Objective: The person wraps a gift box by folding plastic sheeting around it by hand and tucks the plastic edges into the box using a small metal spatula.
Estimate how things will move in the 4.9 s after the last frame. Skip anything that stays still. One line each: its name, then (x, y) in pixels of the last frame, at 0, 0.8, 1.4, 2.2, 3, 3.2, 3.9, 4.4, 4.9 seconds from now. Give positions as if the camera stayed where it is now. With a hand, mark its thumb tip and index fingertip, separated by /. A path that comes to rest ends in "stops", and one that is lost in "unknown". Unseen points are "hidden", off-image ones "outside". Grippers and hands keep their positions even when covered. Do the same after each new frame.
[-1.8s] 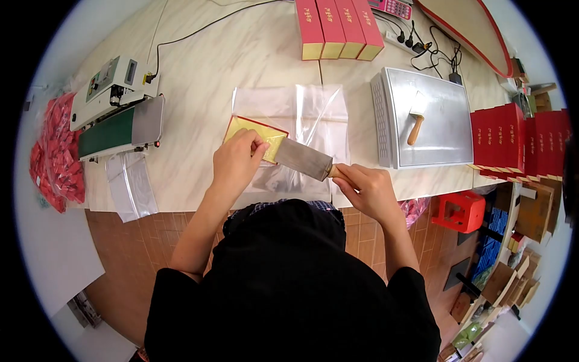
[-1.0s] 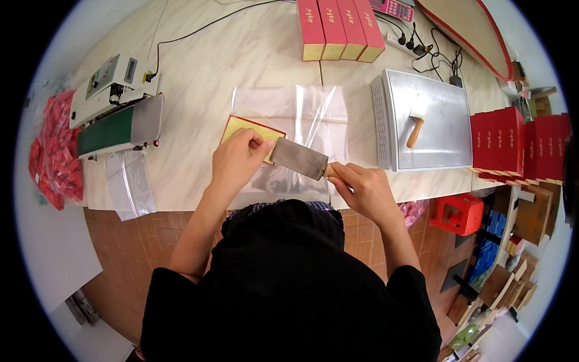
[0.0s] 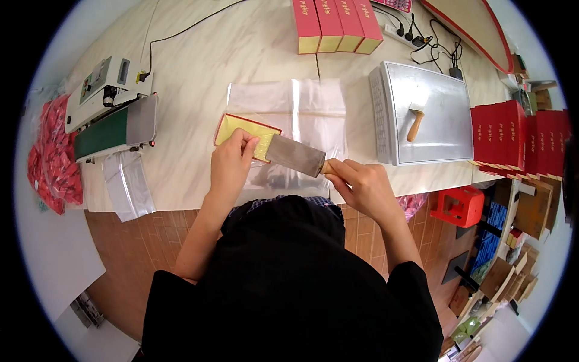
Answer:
metal spatula with wooden handle: (313, 162) (303, 163) (287, 160) (281, 159) (281, 159) (282, 158) (284, 158) (279, 163) (282, 165)
left hand: (256, 140)/(247, 146) (253, 145)/(246, 144) (250, 167)/(242, 157) (242, 168)/(246, 155) (244, 161)/(248, 148) (245, 167)/(249, 155) (241, 162)/(239, 158) (249, 144)/(241, 138) (246, 145)/(240, 142)
right hand: (330, 176)/(331, 168) (322, 176)/(326, 169) (308, 174)/(308, 166) (303, 172)/(301, 163) (302, 171)/(302, 164) (304, 171)/(304, 163) (304, 172)/(304, 163) (302, 179)/(303, 163) (310, 178)/(309, 160)

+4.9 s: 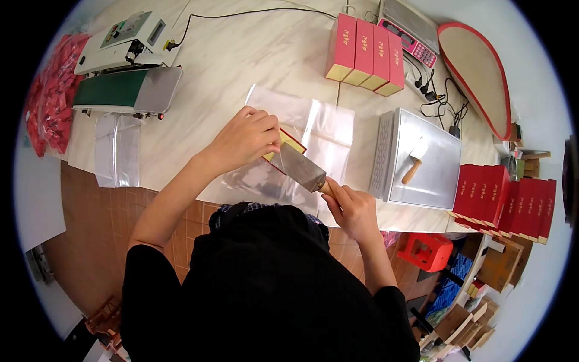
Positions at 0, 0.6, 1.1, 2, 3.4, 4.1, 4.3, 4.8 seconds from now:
red and gold gift box in clear film: (274, 145) (274, 146) (273, 145) (277, 144) (311, 159) (274, 152) (261, 149) (274, 154)
metal spatula with wooden handle: (315, 178) (330, 191) (310, 180) (311, 166) (422, 182) stops
left hand: (276, 150)/(271, 145) (277, 147)/(273, 142) (276, 140)/(274, 134) (279, 144)/(275, 143) (299, 181)/(285, 141) (278, 214)/(271, 173) (277, 210)/(266, 172) (231, 165)/(228, 150)
right hand: (325, 196)/(329, 179) (342, 207)/(345, 193) (323, 195)/(325, 183) (323, 179)/(328, 173) (288, 188)/(328, 167) (275, 185)/(301, 145) (273, 179)/(288, 138) (411, 166)/(418, 166)

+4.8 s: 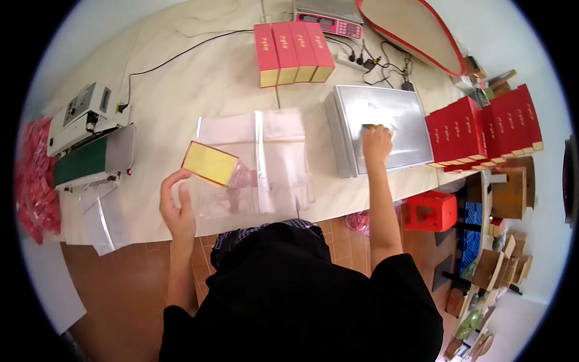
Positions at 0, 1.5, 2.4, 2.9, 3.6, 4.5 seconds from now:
red and gold gift box in clear film: (215, 166) (210, 163) (200, 167) (199, 168) (196, 170) (200, 172)
metal spatula with wooden handle: (372, 126) (246, 174) (242, 177) (257, 157) (220, 176) (224, 177)
left hand: (181, 186)/(176, 175) (208, 165)/(207, 163) (204, 167)/(204, 163) (200, 174)/(200, 168) (202, 183)/(200, 162) (211, 169)/(210, 164)
right hand: (366, 133)/(373, 130) (266, 189)/(266, 177) (263, 184)/(265, 174) (275, 167)/(278, 157) (240, 185)/(237, 171) (245, 184)/(241, 175)

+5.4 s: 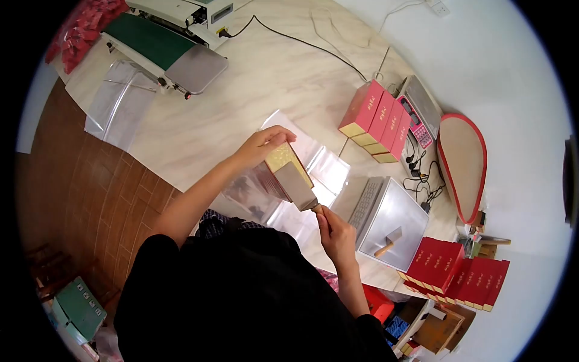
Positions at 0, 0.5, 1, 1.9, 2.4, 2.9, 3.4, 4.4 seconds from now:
red and gold gift box in clear film: (282, 169) (284, 172) (283, 172) (283, 172) (284, 174) (285, 173) (286, 172) (306, 162)
metal spatula with wooden handle: (306, 199) (312, 213) (313, 211) (293, 181) (300, 186) (368, 193) (391, 218) (393, 220)
left hand: (288, 142)/(294, 145) (265, 135)/(282, 134) (263, 127)/(280, 138) (259, 125)/(275, 142) (259, 124)/(272, 143) (260, 126)/(272, 142) (247, 137)/(260, 144) (244, 161)/(262, 181)
right hand: (319, 215)/(320, 206) (323, 231)/(325, 222) (325, 229)/(325, 221) (304, 201)/(309, 193) (309, 203)/(314, 198) (363, 206)/(360, 206) (389, 223)/(386, 229) (299, 186)/(329, 159)

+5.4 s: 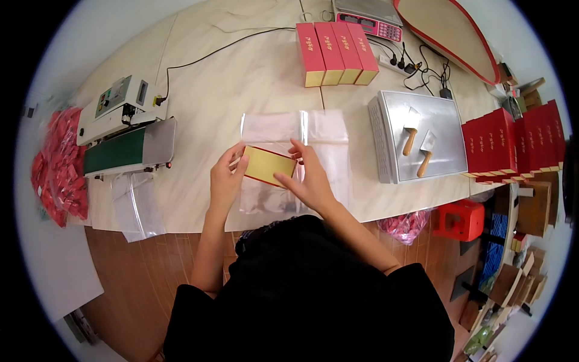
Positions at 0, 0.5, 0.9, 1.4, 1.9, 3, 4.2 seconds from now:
red and gold gift box in clear film: (269, 167) (270, 166) (280, 167) (284, 166) (297, 169) (272, 166) (271, 166)
metal spatula with wooden handle: (426, 152) (426, 152) (426, 152) (426, 152) (426, 151) (332, 187) (308, 184)
left hand: (246, 156)/(242, 144) (238, 152)/(236, 150) (243, 151)/(238, 146) (286, 187)/(284, 184) (293, 159)/(296, 154) (278, 169)/(270, 172) (271, 192)/(275, 181)
right hand: (280, 173)/(291, 145) (297, 151)/(295, 147) (312, 185)/(307, 165) (395, 155)/(396, 144) (422, 157)/(429, 162) (346, 199)/(348, 191) (319, 197)/(321, 190)

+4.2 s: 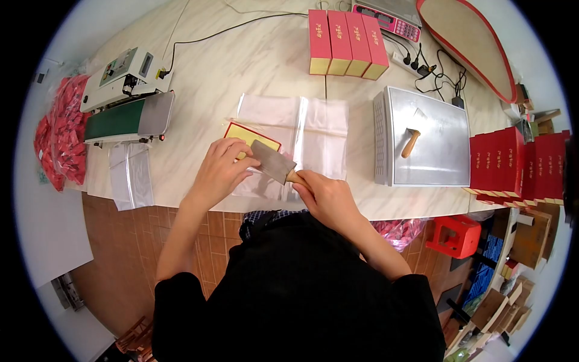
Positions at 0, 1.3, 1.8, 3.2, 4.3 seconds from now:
metal spatula with wooden handle: (286, 171) (278, 170) (278, 169) (276, 184) (281, 169)
left hand: (248, 174)/(254, 163) (245, 172)/(246, 164) (239, 158)/(236, 154) (251, 149)/(245, 144) (232, 136)/(231, 123)
right hand: (296, 186)/(300, 180) (294, 184)/(297, 174) (295, 182)/(296, 171) (296, 199)/(297, 188) (298, 185)/(301, 178)

